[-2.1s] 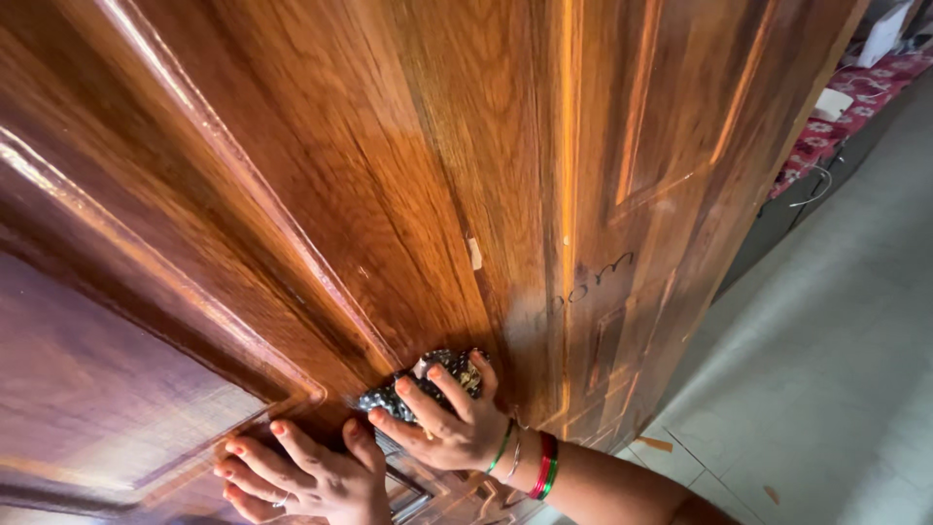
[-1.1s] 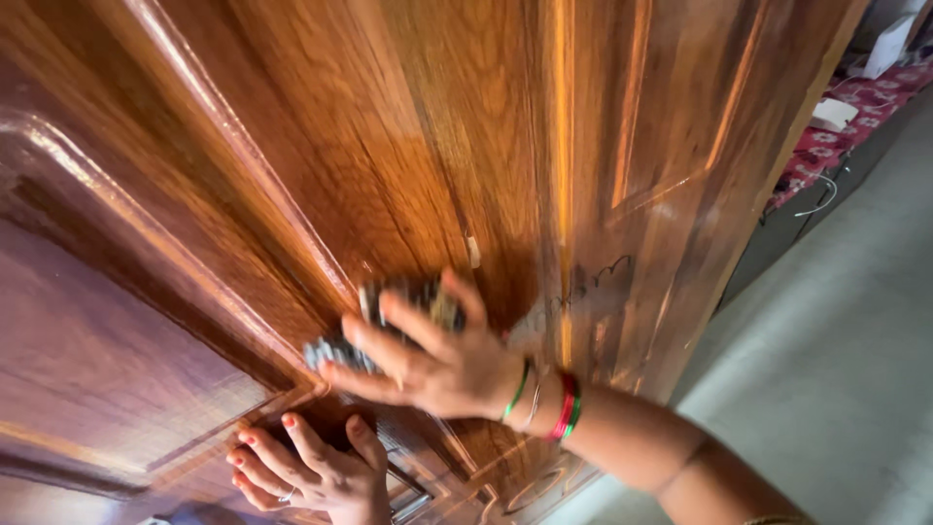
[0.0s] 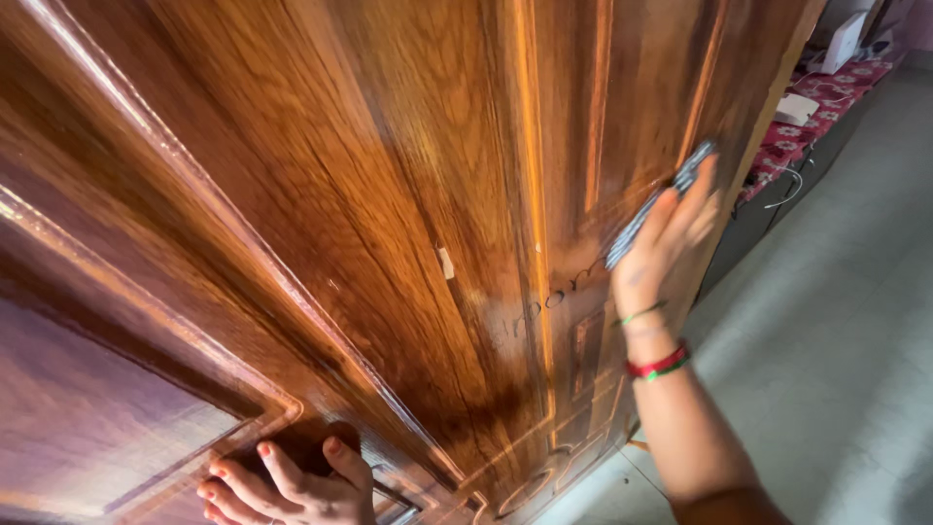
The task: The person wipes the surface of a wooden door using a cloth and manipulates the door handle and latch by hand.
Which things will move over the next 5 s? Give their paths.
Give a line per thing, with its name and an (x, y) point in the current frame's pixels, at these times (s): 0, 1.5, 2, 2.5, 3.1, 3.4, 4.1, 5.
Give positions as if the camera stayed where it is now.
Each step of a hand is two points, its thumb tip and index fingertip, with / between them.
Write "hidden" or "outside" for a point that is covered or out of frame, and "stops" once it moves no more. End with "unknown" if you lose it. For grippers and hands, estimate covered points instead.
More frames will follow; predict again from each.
dark polka-dot cloth: (659, 207) (505, 336) (454, 372) (539, 309) (539, 319) (496, 338) (486, 329) (453, 392)
left hand: (325, 441)/(259, 443) (351, 450)/(279, 457) (359, 447)/(294, 451) (362, 442)/(291, 455) (359, 448)/(272, 470) (360, 446)/(273, 469) (359, 446)/(269, 472) (339, 468)/(273, 475)
right hand: (667, 196)/(709, 163) (476, 338)/(485, 311) (429, 383)/(427, 361) (540, 302)/(562, 263) (549, 308)/(556, 283) (499, 346)/(510, 308) (485, 331)/(500, 289) (436, 398)/(426, 384)

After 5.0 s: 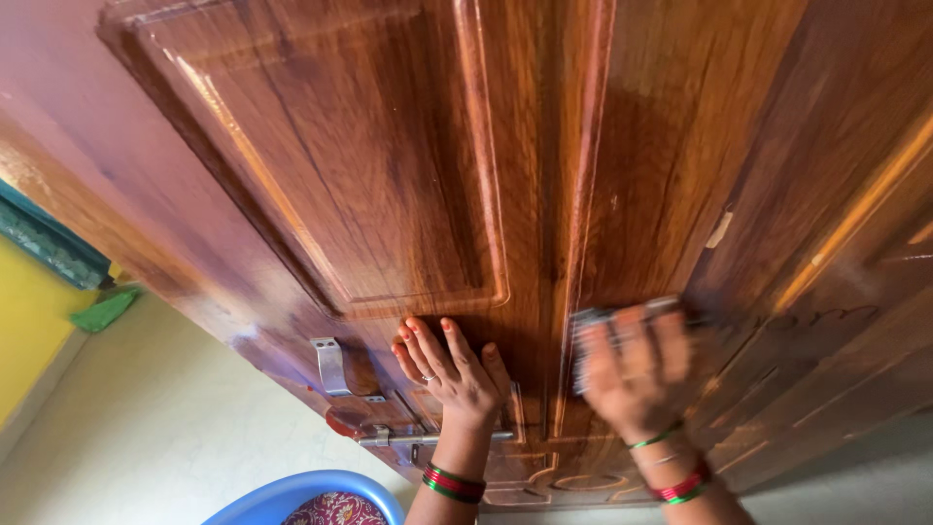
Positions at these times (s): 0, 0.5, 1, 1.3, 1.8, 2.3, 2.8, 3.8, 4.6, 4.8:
dark polka-dot cloth: (627, 332) (622, 321) (579, 339) (557, 349) (746, 283) (817, 289) (613, 331) (832, 292) (532, 245) (514, 261)

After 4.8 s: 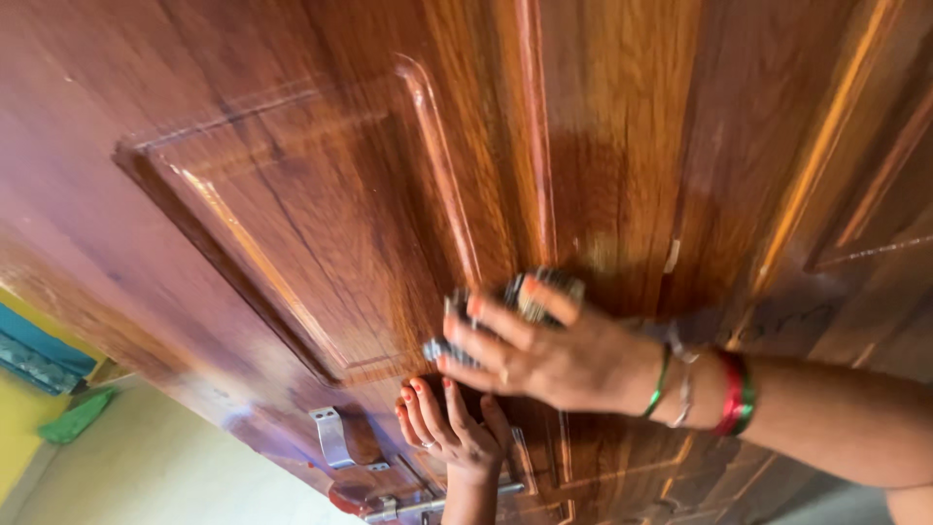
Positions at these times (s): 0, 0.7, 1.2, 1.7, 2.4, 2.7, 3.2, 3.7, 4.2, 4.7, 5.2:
dark polka-dot cloth: (503, 309) (411, 129) (451, 301) (396, 102) (218, 122) (302, 238) (402, 330) (519, 265) (407, 58) outside (638, 168)
brown wooden door: (510, 245) (510, 245) (510, 245) (510, 245) (510, 245) (510, 245) (510, 245) (510, 245) (510, 245) (510, 245) (465, 257)
right hand: (483, 332)/(434, 345) (420, 217)/(363, 213) (437, 311)/(361, 356) (367, 201)/(324, 167) (221, 239)/(172, 205) (279, 336)/(250, 311) (410, 408)/(371, 388) (518, 335)/(488, 336) (467, 67)/(385, 13) outside (642, 168)/(642, 119)

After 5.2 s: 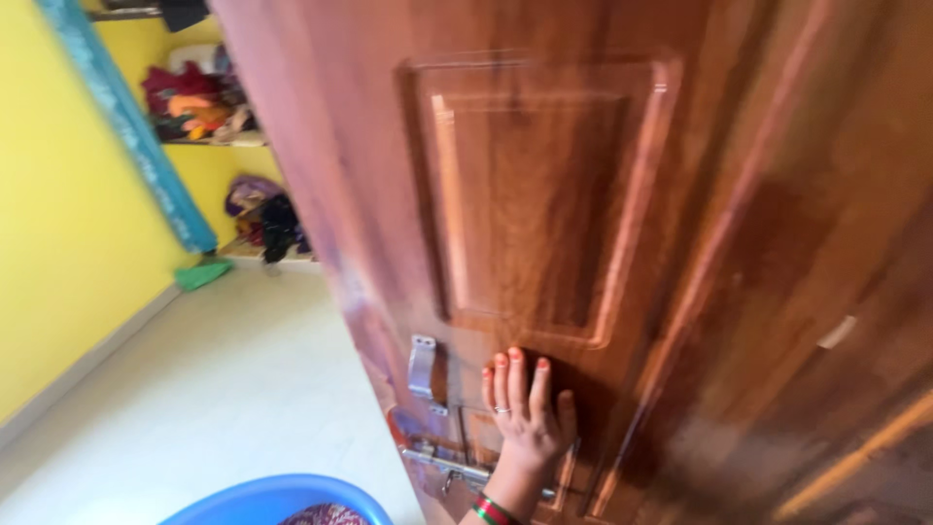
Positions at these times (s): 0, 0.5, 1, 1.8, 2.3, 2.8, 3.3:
dark polka-dot cloth: (826, 242) (666, 339) (644, 401) (420, 281) (455, 307) (686, 364) (641, 431)
brown wooden door: (641, 255) (593, 256) (531, 264) (524, 257) (537, 273) (577, 294) (568, 303)
left hand: (563, 387)/(538, 358) (571, 383)/(552, 352) (460, 382)/(404, 350) (462, 396)/(405, 351) (469, 403)/(410, 355) (460, 408)/(407, 361) (452, 399)/(402, 372)
right hand: (832, 243)/(855, 196) (607, 360)/(601, 320) (609, 420)/(606, 388) (379, 315)/(361, 288) (421, 326)/(406, 306) (684, 371)/(717, 351) (626, 434)/(631, 408)

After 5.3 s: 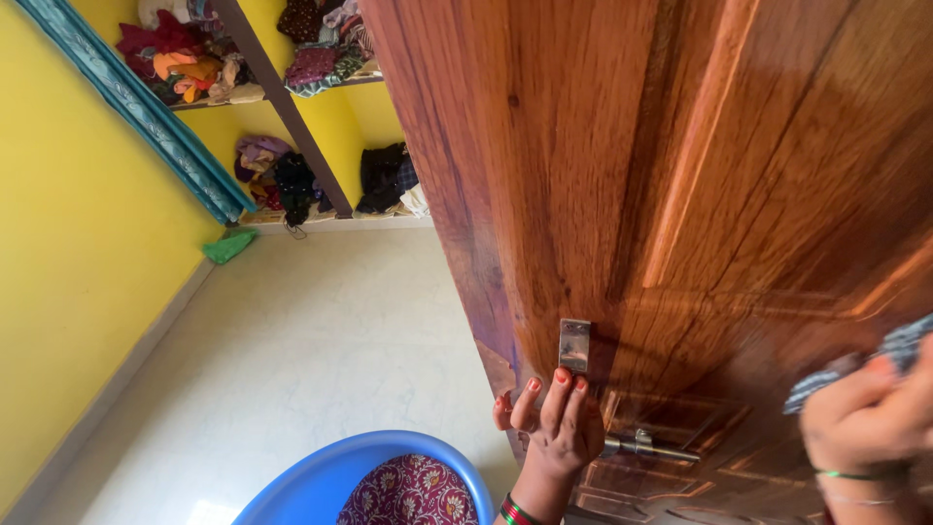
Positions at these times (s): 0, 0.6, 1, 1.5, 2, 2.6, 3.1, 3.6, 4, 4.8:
dark polka-dot cloth: (863, 365) (851, 361) (827, 375) (806, 393) (863, 352) (880, 351) (723, 390) (877, 362) outside outside
brown wooden door: (700, 248) (696, 252) (692, 249) (697, 252) (698, 252) (699, 252) (704, 240) (716, 245) (755, 247) (765, 226)
left hand: (579, 398)/(582, 378) (594, 344)/(564, 337) (597, 343)/(571, 333) (600, 346)/(577, 337) (596, 347)/(581, 344) (594, 346)/(574, 346) (599, 350)/(583, 341) (585, 379)/(561, 393) (642, 377)/(609, 383) (616, 336)/(591, 307)
right hand: (859, 381)/(891, 345) (896, 358)/(901, 346) (822, 379)/(855, 350) (782, 389)/(796, 370) (876, 363)/(920, 334) (868, 367)/(910, 336) (667, 389)/(672, 372) outside/(926, 365) outside outside

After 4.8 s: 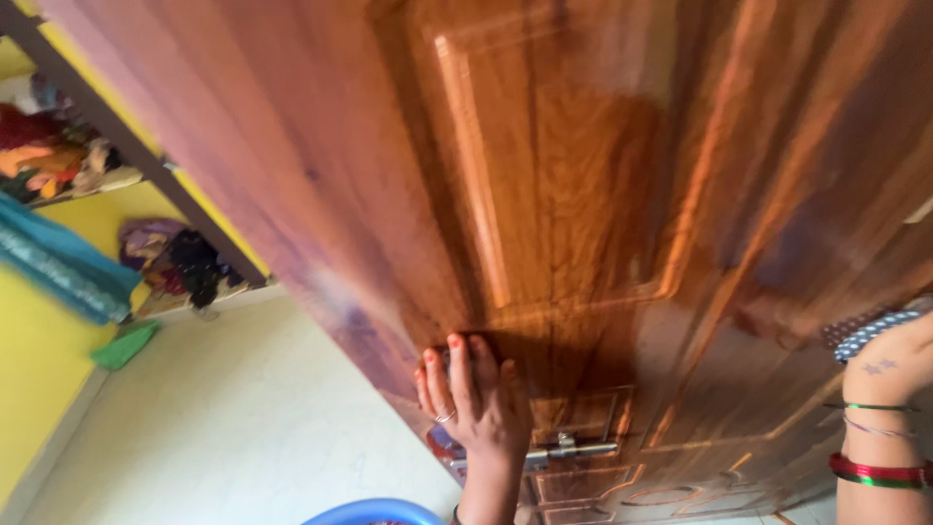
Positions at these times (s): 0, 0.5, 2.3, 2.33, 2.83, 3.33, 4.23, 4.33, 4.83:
dark polka-dot cloth: (878, 330) (691, 328) outside outside outside outside (685, 372) (705, 358) (820, 215)
brown wooden door: (598, 241) (554, 268) (730, 179) (729, 180) (722, 179) (715, 179) (673, 218) (666, 214) (635, 204)
left hand: (503, 363)/(475, 341) (506, 375)/(480, 343) (667, 329)/(633, 300) (665, 329)/(632, 300) unknown
right hand: (929, 315)/(918, 302) (683, 338)/(726, 287) (930, 296)/outside outside outside outside (637, 390)/(637, 366) (655, 378)/(651, 354) (730, 241)/(763, 180)

